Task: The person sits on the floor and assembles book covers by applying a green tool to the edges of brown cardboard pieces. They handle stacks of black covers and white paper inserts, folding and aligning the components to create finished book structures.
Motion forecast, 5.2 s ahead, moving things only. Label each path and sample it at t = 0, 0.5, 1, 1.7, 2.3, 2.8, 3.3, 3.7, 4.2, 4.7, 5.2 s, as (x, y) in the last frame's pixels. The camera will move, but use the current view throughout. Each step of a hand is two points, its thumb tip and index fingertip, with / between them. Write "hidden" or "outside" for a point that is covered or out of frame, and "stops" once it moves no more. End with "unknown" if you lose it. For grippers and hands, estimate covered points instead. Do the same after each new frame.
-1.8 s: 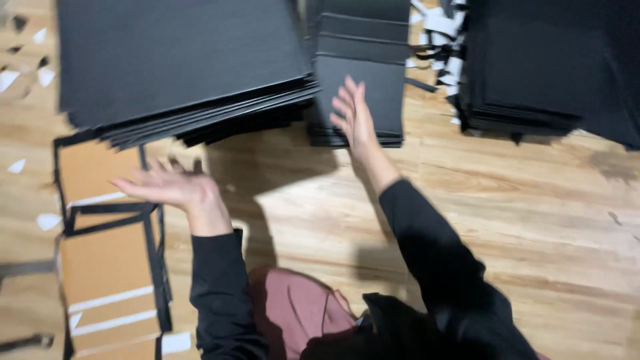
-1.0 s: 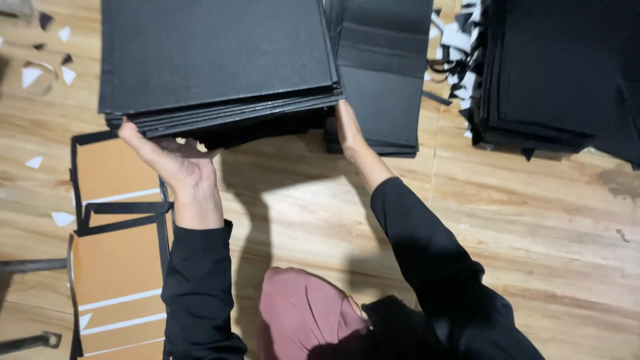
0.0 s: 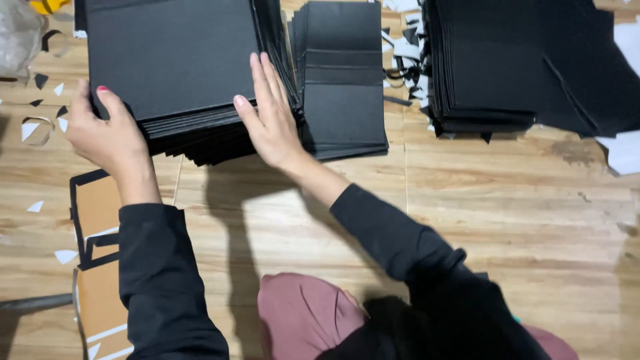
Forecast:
tall stack of black covers: (175, 60) (286, 101) stops
stack of cardboard covers with white flaps: hidden hidden hidden (582, 243) (589, 230) (601, 242) outside outside outside (414, 227) (409, 224)
left hand: (99, 92)/(85, 81) (209, 135)/(159, 114) (466, 254)/(472, 244) (553, 291)/(558, 267) (551, 281)/(565, 256) (545, 283)/(556, 258) outside (584, 254)/(593, 255) (602, 235)/(578, 222) (358, 252)/(347, 252) (365, 264)/(335, 250)
right hand: (243, 97)/(257, 57) (499, 266)/(497, 253) outside outside outside outside outside outside outside (444, 260)/(446, 270) (447, 286)/(447, 283)

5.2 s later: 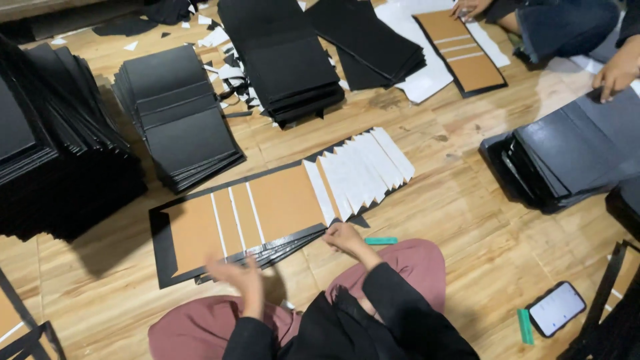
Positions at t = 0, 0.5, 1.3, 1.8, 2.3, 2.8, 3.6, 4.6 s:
stack of cardboard covers with white flaps: (285, 205) (333, 171) stops
green tool: (381, 241) (375, 235) (374, 202) (380, 197) (389, 197) (330, 181) (278, 166) (340, 220)
black-edged brown cardboard cover: hidden (230, 228) (234, 224) (235, 226) (229, 224) (227, 223) (224, 223) (214, 235)
left hand: (251, 254)/(216, 254) (271, 241)/(258, 220) (303, 197)/(315, 194) (298, 207)/(316, 196) (292, 216)/(309, 200) (293, 213)/(304, 199) (285, 206)/(288, 201) (276, 218)/(288, 198)
right hand: (326, 237)/(329, 236) (389, 230)/(383, 225) (374, 212)/(377, 206) (377, 207)/(380, 201) (393, 197)/(385, 198) (334, 190)/(336, 183) (285, 176)/(284, 167) (340, 228)/(341, 224)

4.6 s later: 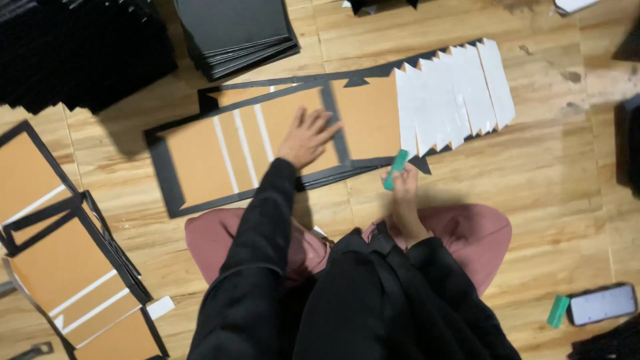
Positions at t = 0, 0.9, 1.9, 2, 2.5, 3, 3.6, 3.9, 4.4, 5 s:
green tool: (396, 169) (407, 166) (373, 85) (366, 73) (368, 161) (366, 91) (415, 182) (393, 182) (405, 170) (417, 165)
black-edged brown cardboard cover: (248, 148) (179, 174) stops
black-edged brown cardboard cover: (362, 118) (313, 126) (289, 121) (287, 121) (285, 122) (283, 121) (281, 136) (276, 135) (281, 133) (281, 133)
black-edged brown cardboard cover: hidden hidden hidden hidden (389, 112) (389, 112) (360, 126) (343, 125) (341, 116) (340, 115)
left hand: (321, 146)/(341, 127) (401, 142)/(423, 135) (362, 146)/(374, 132) (361, 146)/(371, 132) (352, 139)/(364, 121) (349, 139)/(363, 118) (335, 158)/(347, 144) (335, 157)/(347, 142) (401, 130)/(406, 132) (369, 157)/(387, 134)
right hand: (394, 178)/(395, 173) (391, 162)/(398, 164) (372, 94)/(376, 78) (367, 86)/(368, 70) (370, 169)/(369, 156) (368, 105)/(370, 93) (409, 166)/(412, 170) (373, 179)/(380, 177) (386, 167)/(392, 165) (420, 161)/(417, 148)

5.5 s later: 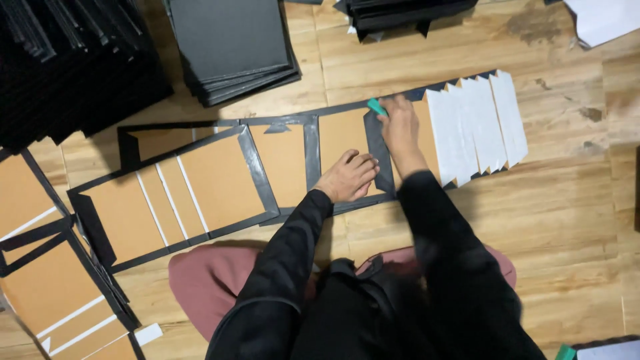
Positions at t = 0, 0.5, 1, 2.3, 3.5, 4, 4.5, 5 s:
green tool: (378, 108) (389, 201) (378, 105) (292, 177) (365, 163) (382, 180) (425, 207) (421, 197)
black-edged brown cardboard cover: (175, 197) (175, 197) (175, 197) (194, 192) (269, 175) (186, 195) stops
black-edged brown cardboard cover: (340, 145) (342, 142) (342, 137) (336, 169) hidden hidden hidden hidden
black-edged brown cardboard cover: hidden hidden hidden hidden hidden (352, 172) (354, 159) (354, 144)
left hand: (373, 184)/(376, 171) (367, 181)/(370, 172) (366, 179)/(369, 169) (135, 217)/(109, 210) (181, 198)/(168, 199) (330, 201)/(325, 175) (361, 205)/(365, 176) (424, 162)/(440, 160)
right hand: (379, 120)/(381, 109) (389, 201)/(393, 194) (378, 119)/(381, 108) (272, 187)/(293, 170) (351, 178)/(375, 165) (368, 182)/(377, 174) (409, 199)/(413, 200) (409, 197)/(410, 202)

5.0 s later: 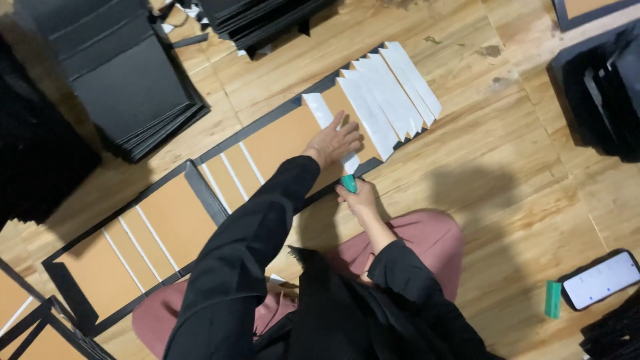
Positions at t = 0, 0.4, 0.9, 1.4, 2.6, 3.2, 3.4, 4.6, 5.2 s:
green tool: (349, 184) (357, 183) (377, 176) (379, 163) (329, 162) (346, 199) (391, 186) (356, 176) (373, 158)
black-edged brown cardboard cover: (268, 155) (268, 153) (266, 157) (262, 162) (251, 172) (258, 174) (254, 172) (213, 189) (213, 189)
black-edged brown cardboard cover: hidden hidden hidden (338, 129) (338, 129) (338, 129) (338, 129) (284, 150) (275, 157)
left hand: (339, 151)/(353, 144) (316, 170)/(351, 145) (322, 168)/(342, 150) (321, 185)/(332, 163) (307, 171)/(308, 162) (318, 171)/(329, 152) (323, 178)/(331, 154) (350, 156)/(361, 141) (323, 174)/(332, 149)
right hand: (338, 187)/(341, 191) (347, 183)/(348, 189) (370, 173)/(370, 175) (378, 170)/(383, 159) (328, 163)/(333, 157) (354, 196)/(353, 188) (393, 176)/(390, 173) (344, 181)/(355, 163) (375, 162)/(374, 150)

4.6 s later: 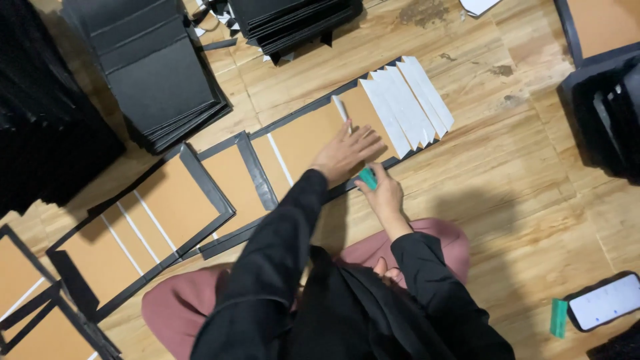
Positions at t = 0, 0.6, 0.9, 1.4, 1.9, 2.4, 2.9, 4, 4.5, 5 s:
green tool: (368, 179) (385, 163) (331, 126) (340, 144) (353, 196) (323, 107) (350, 173) (231, 187) (267, 184) (338, 155)
black-edged brown cardboard cover: (140, 228) (140, 228) (140, 228) (140, 228) (140, 228) (140, 228) (140, 228) (143, 235) (179, 220) (239, 192)
black-edged brown cardboard cover: (300, 150) (291, 157) (288, 155) (288, 153) (287, 159) (289, 153) (287, 160) (300, 164) stops
left hand: (364, 159)/(376, 145) (336, 175)/(347, 151) (332, 172)/(338, 156) (326, 169)/(327, 161) (325, 169)/(325, 161) (324, 168)/(325, 158) (321, 170)/(320, 162) (120, 284)/(90, 287) (114, 271)/(97, 280) (164, 252)/(156, 247)
right hand: (356, 183)/(367, 166) (387, 167)/(387, 155) (333, 134)/(331, 121) (339, 148)/(345, 141) (355, 198)/(355, 190) (327, 115)/(326, 103) (348, 175)/(355, 167) (221, 205)/(236, 188) (252, 204)/(274, 187) (318, 172)/(339, 149)

